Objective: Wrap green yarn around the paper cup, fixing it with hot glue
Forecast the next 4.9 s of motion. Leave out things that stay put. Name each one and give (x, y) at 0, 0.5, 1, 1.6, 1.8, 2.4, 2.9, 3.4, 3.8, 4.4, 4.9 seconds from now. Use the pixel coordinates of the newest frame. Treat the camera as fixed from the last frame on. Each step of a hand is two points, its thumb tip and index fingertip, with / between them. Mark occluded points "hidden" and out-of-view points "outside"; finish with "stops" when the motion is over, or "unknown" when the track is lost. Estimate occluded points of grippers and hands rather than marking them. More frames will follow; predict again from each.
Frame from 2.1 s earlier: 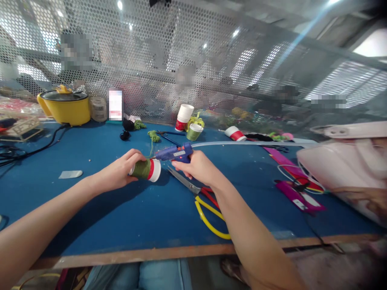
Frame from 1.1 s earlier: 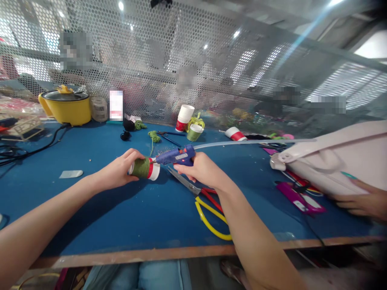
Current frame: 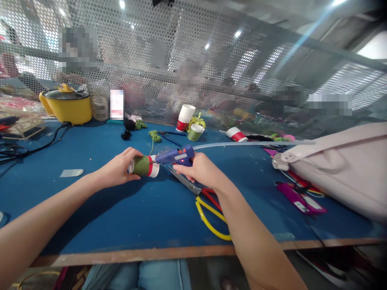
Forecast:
yarn-wrapped paper cup: (144, 166) (146, 168) (146, 168) (145, 165) (144, 162) (151, 165) (155, 174) (156, 178) (157, 180) stops
blue hot glue gun: (177, 155) (177, 153) (175, 152) (179, 147) (179, 145) (175, 154) stops
left hand: (140, 175)/(143, 159) (139, 176)/(145, 161) (137, 176)/(146, 162) (137, 174)/(145, 159) (138, 171)/(143, 155) (142, 173)/(150, 159) (145, 181)/(155, 165) (150, 189)/(153, 168) (152, 193)/(153, 171) (151, 194)/(156, 172) (150, 189)/(157, 170)
right hand: (174, 166)/(183, 174) (173, 164)/(179, 171) (172, 163)/(177, 169) (175, 155)/(179, 156) (178, 149)/(179, 158) (167, 145)/(168, 158) (150, 150)/(152, 152) (161, 144)/(165, 149) (160, 141)/(164, 148) (156, 147)/(161, 152) (155, 151)/(160, 157)

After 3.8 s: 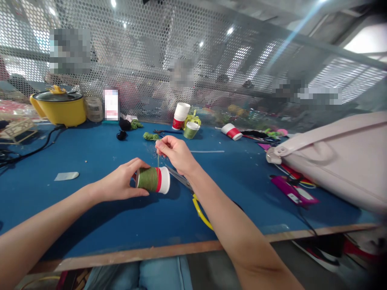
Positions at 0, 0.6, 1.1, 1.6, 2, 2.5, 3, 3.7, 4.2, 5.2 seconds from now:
yarn-wrapped paper cup: (153, 180) (155, 180) (155, 178) (155, 176) (156, 174) (152, 167) (150, 170) (151, 172) (150, 172) (152, 176)
left hand: (149, 192)/(149, 171) (148, 193)/(152, 172) (146, 188)/(153, 169) (146, 184)/(155, 170) (144, 179)/(156, 172) (151, 183)/(148, 154) (148, 179)/(148, 162) (146, 181)/(149, 164) (145, 180)/(148, 164) (147, 185)/(152, 168)
right hand: (154, 140)/(159, 147) (151, 146)/(157, 151) (151, 150)/(156, 156) (151, 152)/(157, 157) (151, 155)/(156, 160) (153, 148)/(156, 154) (151, 150)/(153, 154) (149, 153)/(153, 158) (150, 154)/(153, 159) (149, 158)/(153, 161)

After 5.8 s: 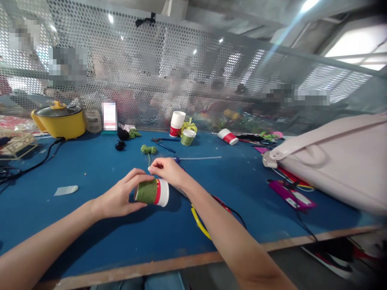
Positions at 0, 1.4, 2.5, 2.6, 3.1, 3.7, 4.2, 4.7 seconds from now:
yarn-wrapped paper cup: (152, 192) (154, 197) (150, 188) (148, 183) (145, 179) (139, 170) (138, 171) (140, 174)
green yarn bundle: (149, 151) (139, 139) (142, 143) stops
left hand: (144, 201)/(154, 180) (148, 211)/(156, 184) (144, 199)/(150, 178) (144, 194)/(148, 175) (144, 191)/(143, 170) (141, 181)/(136, 163) (140, 181)/(136, 163) (139, 183)/(140, 165)
right hand: (148, 169)/(151, 172) (148, 109)/(147, 102) (176, 168)/(176, 163) (176, 166)/(175, 163) (172, 161)/(173, 164) (167, 172)/(174, 177) (167, 174)/(170, 176) (168, 172)/(171, 175)

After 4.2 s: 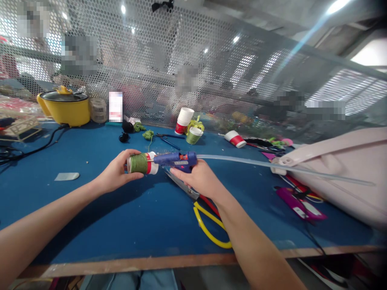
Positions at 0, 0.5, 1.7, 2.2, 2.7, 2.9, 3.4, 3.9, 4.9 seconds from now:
yarn-wrapped paper cup: (142, 164) (144, 167) (146, 168) (145, 166) (143, 165) (143, 165) (143, 166) (143, 167) (149, 173)
blue hot glue gun: (178, 160) (179, 159) (179, 159) (179, 160) (179, 161) (179, 161) (178, 161) (178, 162) (181, 149)
left hand: (143, 174)/(141, 155) (141, 176)/(145, 157) (142, 176)/(147, 159) (142, 177)/(144, 157) (144, 175)/(141, 157) (144, 176)/(141, 157) (145, 176)/(141, 159) (145, 175)/(141, 160) (146, 185)/(149, 164)
right hand: (172, 169)/(175, 172) (173, 167)/(176, 171) (174, 167)/(177, 171) (174, 168)/(174, 170) (174, 170)/(172, 170) (173, 170)/(172, 169) (174, 170)/(172, 170) (173, 171)/(171, 169) (177, 152)/(182, 159)

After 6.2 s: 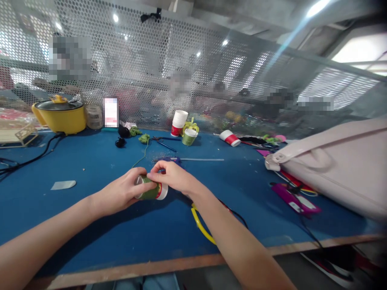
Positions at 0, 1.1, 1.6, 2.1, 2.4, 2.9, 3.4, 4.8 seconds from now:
left hand: (138, 192)/(156, 185) (141, 194)/(154, 180) (146, 194)/(153, 173) (149, 197)/(153, 172) (148, 200)/(154, 176) (147, 199)/(153, 177) stops
right hand: (146, 175)/(152, 176) (151, 166)/(155, 172) (153, 163)/(157, 165) (160, 158)/(159, 154) (158, 160)/(157, 156) (156, 162)/(156, 157) (154, 167)/(153, 162) (151, 168)/(151, 166)

